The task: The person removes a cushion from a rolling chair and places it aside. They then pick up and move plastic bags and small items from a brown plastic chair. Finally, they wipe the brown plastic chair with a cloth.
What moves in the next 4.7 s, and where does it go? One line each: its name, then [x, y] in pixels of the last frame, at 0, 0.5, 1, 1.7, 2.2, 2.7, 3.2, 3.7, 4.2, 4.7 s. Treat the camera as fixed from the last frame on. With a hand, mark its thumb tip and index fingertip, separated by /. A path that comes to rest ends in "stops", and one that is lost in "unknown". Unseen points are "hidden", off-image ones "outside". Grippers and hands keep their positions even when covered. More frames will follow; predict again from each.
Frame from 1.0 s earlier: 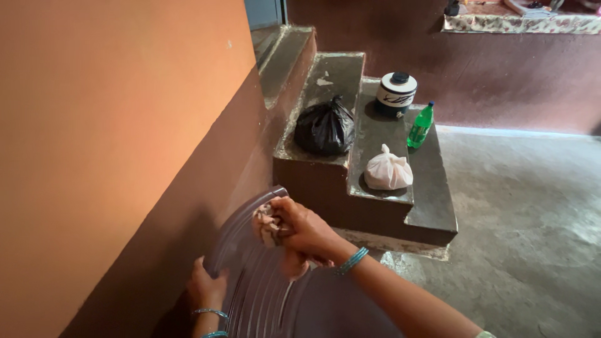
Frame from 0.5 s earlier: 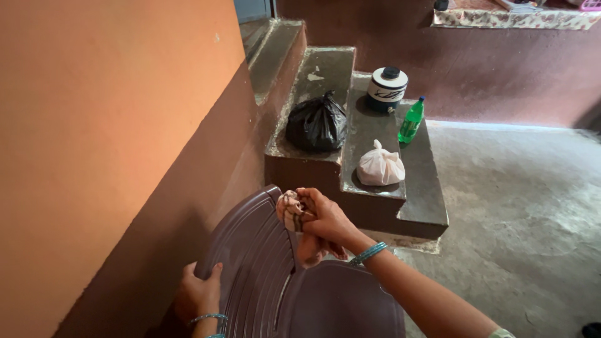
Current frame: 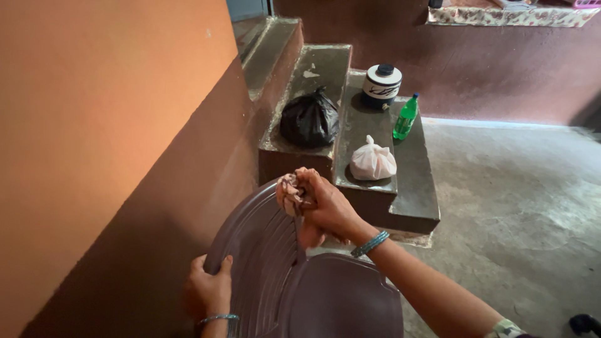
brown plastic chair: [289, 270] [296, 290] [303, 333] outside outside outside outside outside [593, 333] outside
pink checked cloth: [295, 197] [288, 196] [317, 240] [350, 294] [430, 319] outside outside outside outside outside
left hand: [228, 259]/[207, 260] [220, 285]/[191, 283] [236, 317]/[213, 312] outside outside/[207, 332] outside outside [382, 324]/[354, 315] [473, 246]/[452, 226] [530, 176]/[509, 160]
right hand: [304, 209]/[300, 173] [303, 222]/[290, 185] [334, 262]/[317, 215] [347, 318]/[356, 272] outside/[435, 294] outside/[459, 319] outside outside outside outside

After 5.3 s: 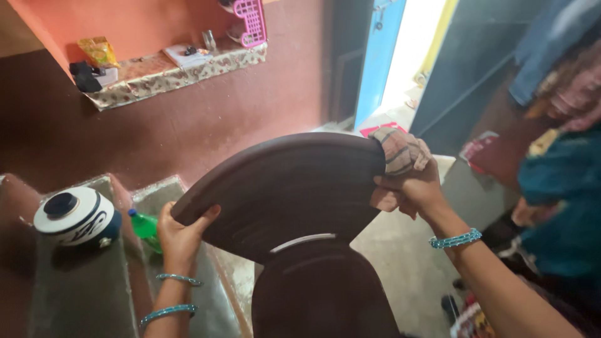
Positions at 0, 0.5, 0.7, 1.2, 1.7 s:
brown plastic chair: [302, 230] [279, 125] [268, 105] [244, 82] [237, 76]
pink checked cloth: [399, 156] [339, 67] [321, 59] [287, 48] [271, 48]
left hand: [217, 207]/[194, 207] [219, 118]/[203, 120] [217, 98]/[203, 97] [205, 83]/[192, 83] [202, 79]/[192, 79]
right hand: [374, 175]/[390, 141] [326, 82]/[335, 69] [309, 69]/[322, 53] [279, 56]/[288, 44] [264, 55]/[271, 43]

